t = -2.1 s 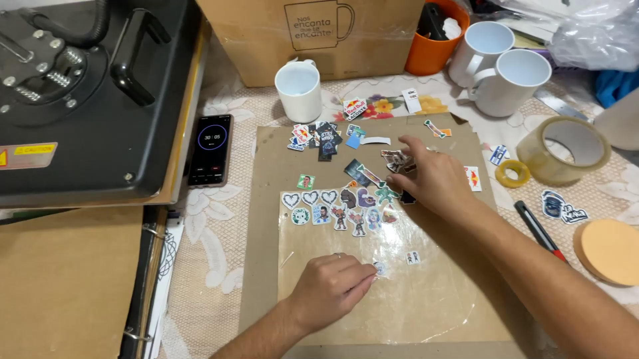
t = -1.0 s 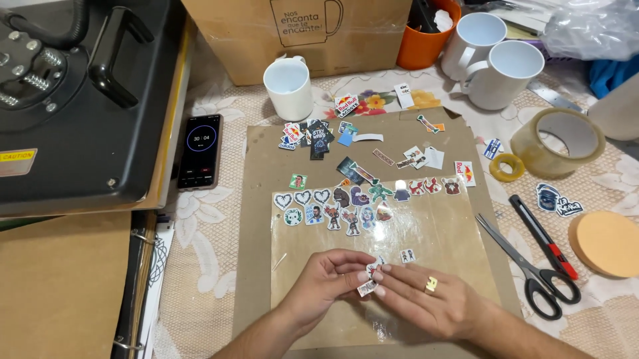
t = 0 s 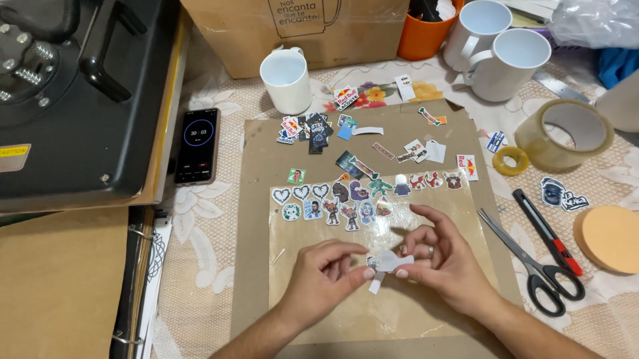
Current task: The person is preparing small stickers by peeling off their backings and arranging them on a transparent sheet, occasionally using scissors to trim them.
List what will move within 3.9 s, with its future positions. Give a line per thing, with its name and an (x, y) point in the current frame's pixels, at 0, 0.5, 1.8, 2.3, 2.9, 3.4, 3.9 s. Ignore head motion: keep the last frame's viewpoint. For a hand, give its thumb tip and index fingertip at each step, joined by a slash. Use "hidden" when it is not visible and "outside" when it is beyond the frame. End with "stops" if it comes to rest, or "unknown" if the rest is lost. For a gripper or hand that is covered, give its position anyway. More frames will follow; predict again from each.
cartoon character sticker: (391, 261) (385, 264) (378, 262) (381, 265) (400, 253) (408, 213) (405, 211)
left hand: (372, 273)/(369, 252) (372, 264)/(375, 256) (371, 271)/(374, 259) (372, 273)/(374, 263) (373, 266)/(380, 255) (375, 272)/(381, 274) (379, 278)/(384, 279)
right hand: (400, 272)/(411, 208) (390, 274)/(395, 225) (384, 294)/(377, 267) (388, 292)/(381, 274) (414, 256)/(411, 254) (408, 208)/(418, 190) (402, 206)/(419, 188)

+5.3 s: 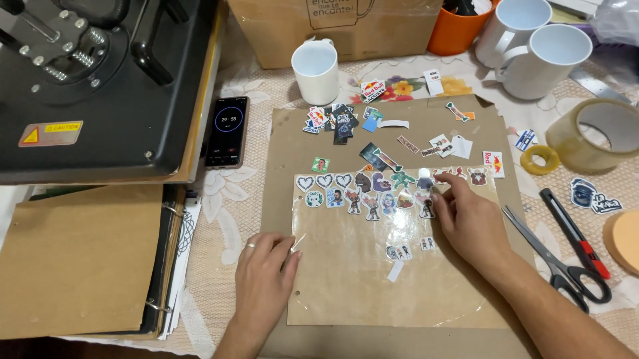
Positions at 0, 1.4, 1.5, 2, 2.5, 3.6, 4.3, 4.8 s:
black-handled scissors: (555, 265) (555, 265) (555, 265) (555, 265) (555, 265) (550, 309) (460, 302) (462, 289)
thin pale sliver of backing: (298, 242) (295, 239) (295, 238) (298, 233) (345, 232) (407, 249) (431, 265) (422, 267)
left hand: (297, 254)/(293, 240) (289, 240)/(289, 243) (290, 238)/(289, 240) (286, 237)/(292, 232) (344, 234)/(346, 230) (407, 249)/(409, 249) (428, 270)/(432, 268) (426, 273)/(414, 263)
right hand: (437, 200)/(440, 179) (378, 341)/(356, 292) (378, 341)/(356, 292) (378, 348)/(357, 292) (414, 279)/(403, 247) (516, 335)/(523, 286) (435, 342)/(450, 321) (437, 312)/(454, 309)

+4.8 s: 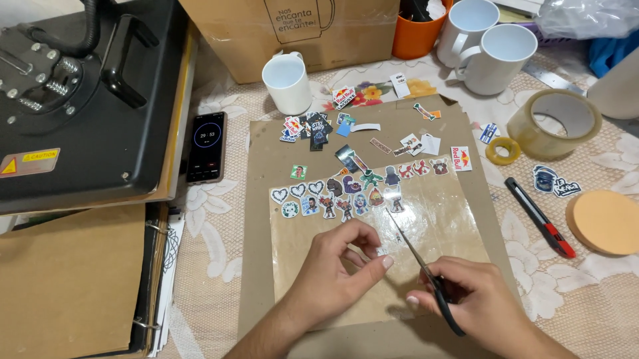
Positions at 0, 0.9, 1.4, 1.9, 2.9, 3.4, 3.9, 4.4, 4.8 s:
black-handled scissors: (427, 273) (483, 255) (510, 232) (492, 222) stops
white square sticker: (430, 145) (430, 145) (430, 145) (430, 145) (435, 182) (413, 220) stops
small grey cartoon sticker: hidden hidden hidden hidden (428, 127) (428, 127) (430, 127) (452, 114) (397, 227)
left hand: (389, 261)/(378, 252) (342, 241)/(352, 230) (347, 310)/(342, 243) (340, 307)/(326, 240) (339, 306)/(322, 238) (339, 305)/(323, 238) (338, 305)/(321, 237) (338, 307)/(321, 238) (350, 273)/(311, 260)
right hand: (408, 298)/(424, 294) (480, 289)/(493, 246) (500, 258)/(526, 234) (477, 199)/(474, 180) (436, 189)/(445, 180) (423, 225)/(431, 207) (425, 130)/(458, 111) (452, 117)/(464, 116) (420, 234)/(410, 234)

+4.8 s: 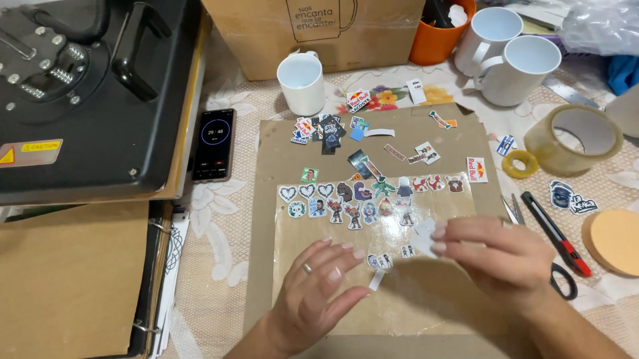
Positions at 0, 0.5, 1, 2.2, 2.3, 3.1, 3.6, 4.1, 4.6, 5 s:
black-handled scissors: (523, 229) (523, 229) (523, 229) (523, 229) (523, 229) (523, 229) (523, 229) (523, 229) (532, 249) (537, 258)
small grey cartoon sticker: (426, 242) (415, 285) (416, 282) (424, 205) stops
left hand: (370, 286)/(339, 274) (401, 315)/(400, 321) (406, 315)/(405, 314) (390, 261)/(356, 219) (389, 261)/(357, 219) (378, 251)/(387, 243) (384, 253)/(389, 248) (385, 252)/(384, 238) (373, 244)/(375, 235) (377, 244)/(380, 237)
right hand: (449, 251)/(438, 249) (436, 303)/(424, 293) (436, 297)/(425, 287) (431, 203)/(448, 187) (429, 201)/(448, 185) (426, 201)/(434, 192) (399, 254)/(395, 247) (398, 253)/(394, 249) (482, 243)/(495, 191) (538, 294)/(548, 259)

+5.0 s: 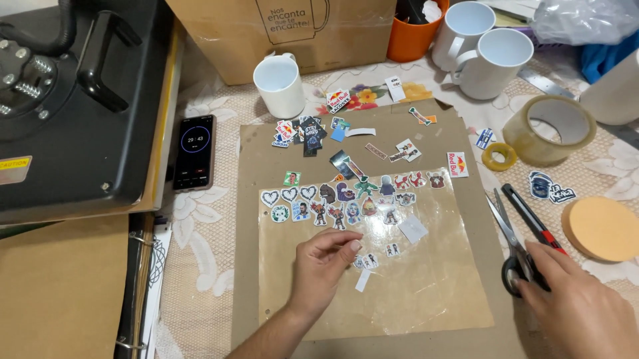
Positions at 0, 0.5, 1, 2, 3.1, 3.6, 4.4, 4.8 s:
black-handled scissors: (517, 249) (535, 262) (411, 291) (395, 278) (492, 263) (487, 260) (478, 256) (478, 256)
dark rectangular sticker with white printed back: (394, 89) (394, 89) (394, 89) (394, 89) (394, 89) (389, 86) (394, 133) (394, 130)
left hand: (358, 244)/(362, 236) (353, 236)/(356, 230) (377, 253)/(382, 247) (379, 268)/(377, 256) (322, 237)/(326, 220) (323, 242)/(328, 231) (331, 246)/(335, 235) (328, 244)/(331, 230)
right hand: (522, 284)/(531, 250) (540, 298)/(548, 260) (394, 329)/(401, 304) (400, 291)/(404, 281) (496, 269)/(493, 226) (381, 90)/(399, 83) (423, 112)/(415, 105) (393, 141)/(400, 123)

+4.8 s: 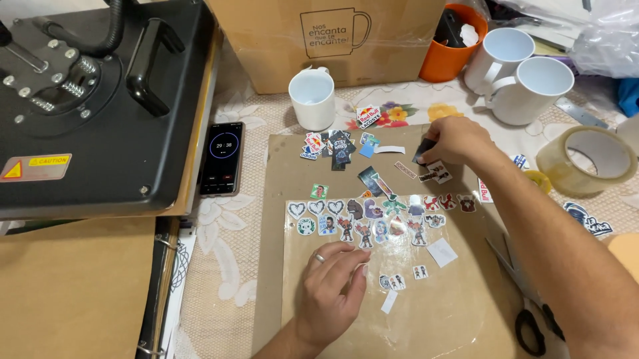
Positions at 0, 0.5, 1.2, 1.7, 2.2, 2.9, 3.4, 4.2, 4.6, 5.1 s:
dark rectangular sticker with white printed back: (424, 151) (405, 139) (337, 168) stops
long narrow green and red sticker with white back: (389, 150) (389, 150) (387, 147) (481, 186) (460, 219) (432, 272) (400, 311) (389, 294) (383, 293) (383, 297)
tiny white square sticker: hidden hidden hidden (427, 159) (427, 159) (427, 159) (427, 159) (424, 156) (420, 157) (420, 147)
left hand: (362, 266)/(366, 253) (361, 264)/(359, 242) (356, 262)/(352, 236) (349, 261)/(348, 240) (349, 262)/(349, 241) (377, 297)/(377, 256) (386, 309)/(395, 298) (376, 303)/(386, 239) (380, 304)/(390, 243) (352, 264)/(333, 219)
right hand: (422, 161)/(430, 143) (404, 143)/(408, 148) (392, 150)/(396, 148) (499, 186)/(485, 177) (474, 220)/(481, 207) (445, 279)/(439, 275) (413, 332)/(404, 318) (429, 163)/(421, 149) (426, 161)/(415, 151) (377, 200)/(395, 192)

